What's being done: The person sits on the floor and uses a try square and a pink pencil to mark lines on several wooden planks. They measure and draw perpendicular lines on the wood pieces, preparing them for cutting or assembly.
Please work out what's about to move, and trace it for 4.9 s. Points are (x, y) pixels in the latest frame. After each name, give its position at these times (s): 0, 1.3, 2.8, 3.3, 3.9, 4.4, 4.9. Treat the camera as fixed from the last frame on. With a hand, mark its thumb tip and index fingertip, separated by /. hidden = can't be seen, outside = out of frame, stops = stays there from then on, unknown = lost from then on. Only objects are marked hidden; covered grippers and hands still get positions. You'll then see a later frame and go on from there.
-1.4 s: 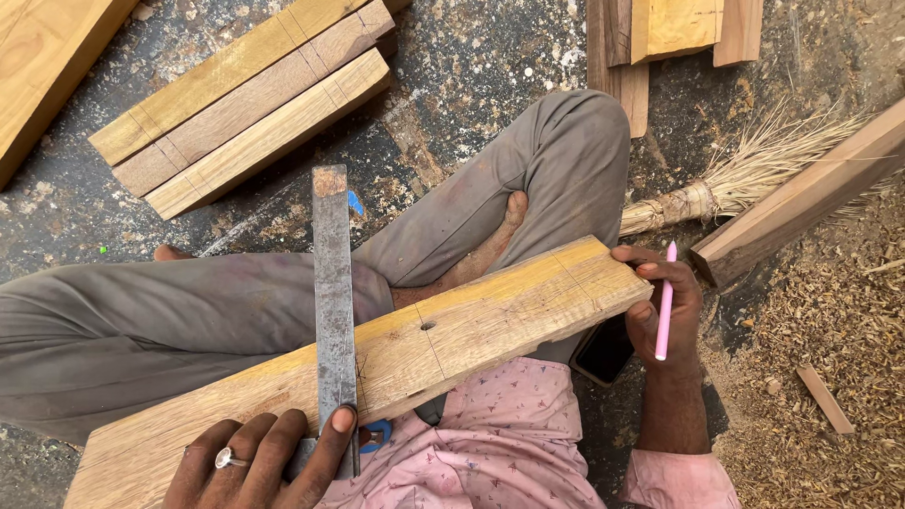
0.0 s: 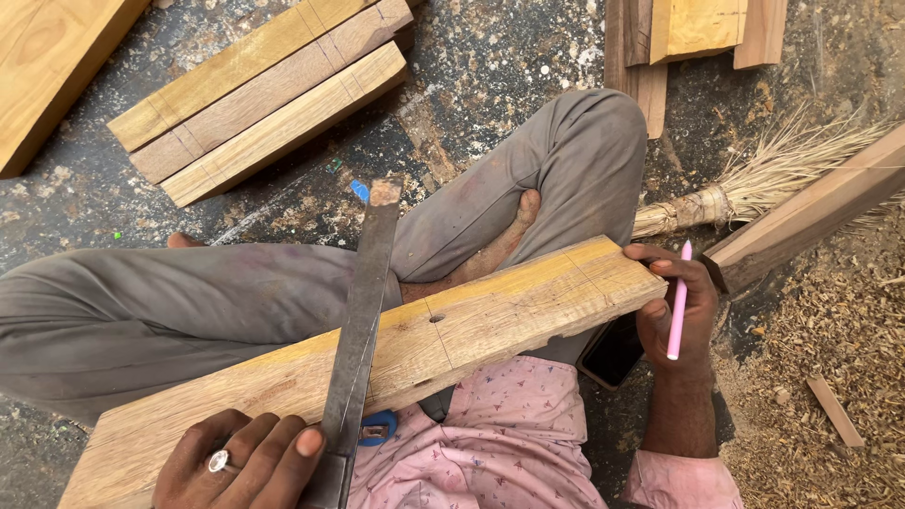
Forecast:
long wooden plank with holes: (371, 368) (428, 324) (467, 294) (460, 297) (427, 315) (399, 336) (375, 350)
metal try square: (356, 353) (598, 328) (604, 323) (604, 324) (576, 321) (449, 355) (409, 386)
pink pencil: (679, 300) (778, 357) (669, 367) (665, 377) (694, 363) (697, 348) (577, 401)
left hand: (312, 457)/(298, 427) (549, 332)/(569, 282) (576, 320)/(563, 280) (576, 325)/(564, 279) (492, 360)/(521, 301) (340, 392)/(389, 317) (342, 353)/(390, 323)
right hand: (652, 309)/(656, 267) (776, 374)/(735, 294) (634, 342)/(638, 321) (632, 346)/(631, 334) (661, 339)/(668, 310) (674, 334)/(687, 299) (529, 408)/(552, 380)

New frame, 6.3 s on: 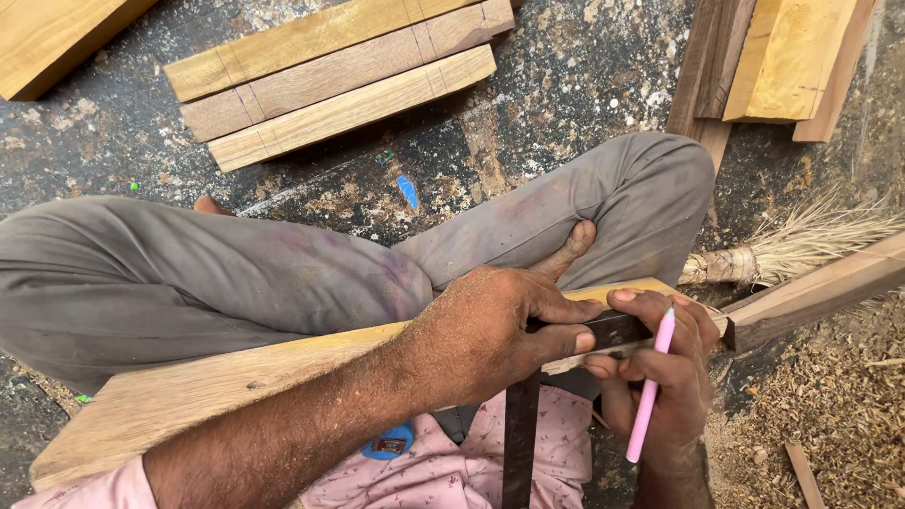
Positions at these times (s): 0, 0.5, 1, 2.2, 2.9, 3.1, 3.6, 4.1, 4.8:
long wooden plank with holes: (382, 361) (378, 349) (377, 346) (367, 346) (362, 348) (363, 345) (372, 345) stops
metal try square: (523, 396) (524, 389) (522, 388) (522, 397) (525, 399) (526, 397) (522, 395) (580, 318) (525, 384)
pink pencil: (651, 385) (657, 376) (663, 372) (676, 368) (679, 371) (678, 372) (574, 466) (550, 464) (689, 456)
left hand: (588, 347)/(600, 319) (587, 344)/(600, 313) (590, 335)/(598, 312) (589, 335)/(598, 307) (599, 341)/(609, 304) (596, 342)/(610, 306) (590, 338)/(606, 311) (586, 335)/(603, 308) (590, 326)/(602, 297)
right hand: (584, 354)/(641, 360) (595, 339)/(640, 353) (607, 325)/(644, 350) (624, 325)/(662, 345) (624, 330)/(665, 350) (627, 333)/(663, 346) (533, 427)/(544, 408) (514, 398)/(519, 386) (628, 411)/(623, 380)

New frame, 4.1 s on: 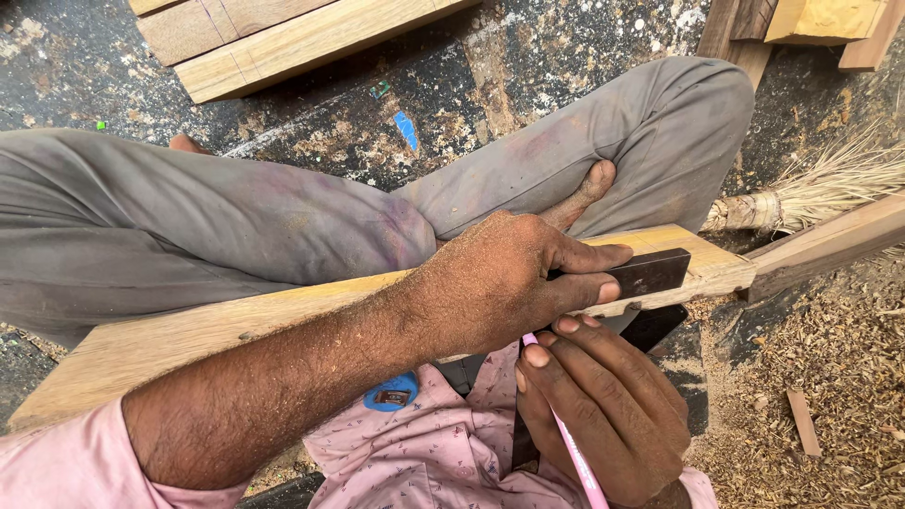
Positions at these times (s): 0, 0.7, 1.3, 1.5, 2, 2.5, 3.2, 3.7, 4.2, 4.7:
long wooden plank with holes: (371, 300) (378, 298) (403, 268) (366, 261) (366, 252) (374, 252) (369, 251) (370, 256) (375, 251) (367, 255)
metal try square: (601, 276) (538, 345) (496, 277) (326, 372) (259, 416) (366, 221) (408, 191) (425, 190) (445, 182) (439, 178)
pink pencil: (566, 428) (714, 422) (662, 241) (658, 203) (608, 253) (608, 258) (605, 258) (603, 258) (603, 253) (599, 249)
left hand: (609, 293)/(626, 266) (614, 284)/(625, 253) (532, 145)/(584, 110) (253, 224)/(312, 195) (15, 363)/(67, 296) (247, 370)/(182, 287) (389, 373)/(331, 344) (367, 378)/(405, 326) (401, 366)/(449, 292) (401, 370)/(437, 297)
right hand: (526, 359)/(535, 347) (648, 375)/(645, 342) (644, 190)/(642, 178) (619, 189)/(632, 165) (579, 272)/(587, 220) (562, 269)/(589, 225) (559, 262)/(587, 226) (555, 262)/(584, 227) (555, 258)/(584, 223) (556, 254)/(580, 220)

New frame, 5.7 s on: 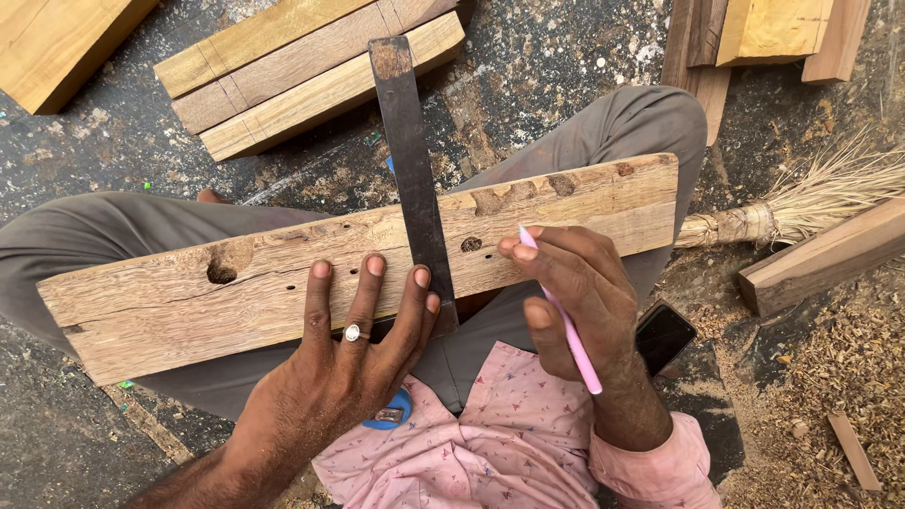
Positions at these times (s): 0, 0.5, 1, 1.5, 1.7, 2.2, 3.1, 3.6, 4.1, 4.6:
long wooden plank with holes: (365, 262) (375, 260) (369, 259) (368, 262) (366, 263) (362, 264) (362, 264) (422, 276) (418, 272) (386, 262)
metal try square: (416, 195) (424, 195) (420, 193) (422, 195) (421, 193) (420, 194) (503, 182) (595, 176) stops
pink pencil: (561, 311) (531, 297) (518, 288) (494, 267) (503, 287) (579, 354) (691, 274) (696, 287) (690, 287) (679, 245)
left hand: (403, 371)/(436, 297) (403, 357)/(435, 293) (396, 364)/(436, 293) (399, 369)/(430, 295) (401, 369)/(430, 294) (400, 367)/(429, 293) (469, 339)/(511, 281) (537, 308)/(598, 262) (537, 304)/(601, 263) (533, 296)/(596, 258)
right hand: (526, 309)/(524, 253) (490, 275)/(493, 249) (497, 270)/(495, 236) (467, 255)/(468, 224) (474, 272)/(473, 247) (546, 327)/(551, 301) (671, 280)/(680, 231) (677, 295)/(681, 244) (673, 294)/(674, 243) (664, 231)/(676, 207)

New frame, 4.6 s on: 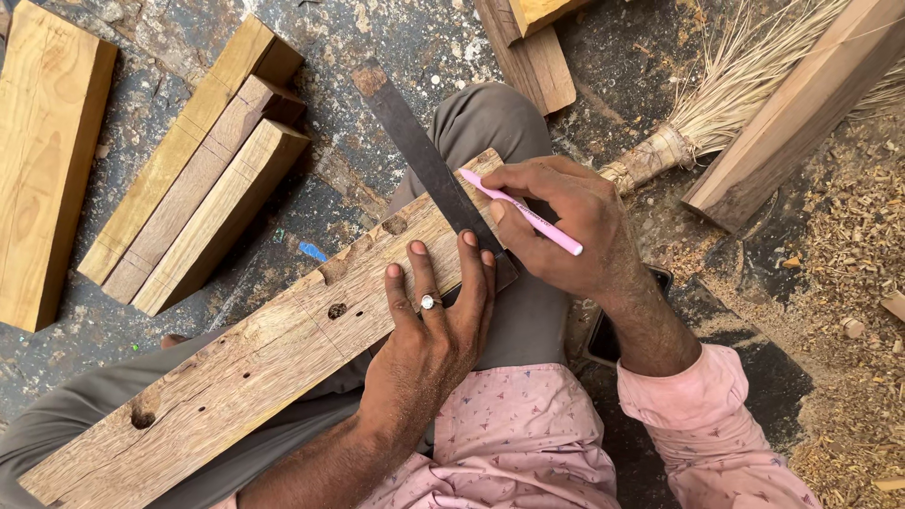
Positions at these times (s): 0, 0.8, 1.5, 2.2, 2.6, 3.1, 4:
long wooden plank with holes: (283, 344) (272, 354) (311, 388) (359, 400) (381, 383) (486, 311) (515, 289)
metal try square: (438, 184) (457, 217) (427, 246) (496, 251) (393, 299) (542, 339) (537, 341)
pink pencil: (520, 211) (588, 215) (553, 235) (587, 297) (612, 284) (608, 286) (619, 315)
left hand: (452, 311)/(482, 254) (446, 311)/(437, 264) (431, 380)/(438, 333) (485, 374)/(507, 318) (267, 327)/(280, 261) (481, 338)/(490, 267) (465, 342)/(479, 263)
right hand: (497, 207)/(497, 182) (543, 246)/(550, 201) (507, 277)/(534, 239) (534, 318)/(568, 297) (549, 304)/(598, 287) (545, 297)/(598, 283) (564, 304)/(591, 299)

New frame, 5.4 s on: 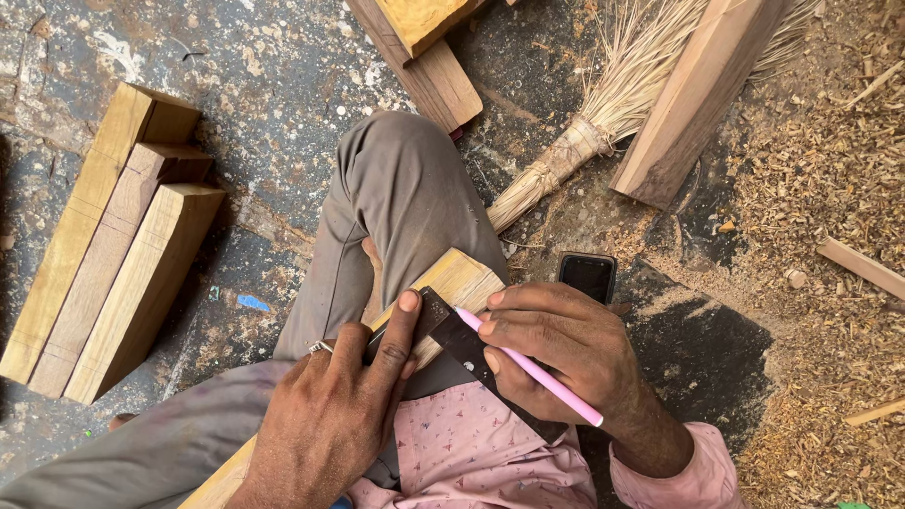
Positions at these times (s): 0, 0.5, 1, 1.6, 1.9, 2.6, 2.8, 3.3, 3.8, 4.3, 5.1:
long wooden plank with holes: (424, 322) (395, 334) (269, 464) (267, 480) (270, 490) (313, 435) (315, 432) (306, 439) (305, 439) (295, 451) (294, 458)
metal try square: (467, 346) (472, 351) (399, 431) (371, 421) (342, 455) (389, 418) (393, 418) (382, 421) (383, 418) (373, 430) (351, 403)
pink pencil: (529, 366) (588, 368) (498, 406) (459, 467) (462, 473) (434, 319) (443, 313) (443, 325) (443, 314) (430, 335) outside
left hand: (410, 373)/(411, 290) (407, 373)/(410, 286) (339, 388)/(364, 368) (334, 352)/(368, 315) (343, 397)/(366, 338) (358, 361)/(370, 322) (358, 366)/(370, 323) (353, 379)/(364, 334) (345, 379)/(359, 339) (348, 390)/(362, 342) (358, 391)/(367, 328)
right hand: (487, 347)/(488, 329) (529, 359)/(524, 329) (450, 428)/(473, 386) (411, 467)/(458, 477) (407, 447)/(437, 450) (400, 332)/(422, 304) (406, 328)/(432, 303) (401, 338)/(432, 310) (401, 328)/(435, 310) (389, 347)/(419, 324) (328, 481)/(300, 478)

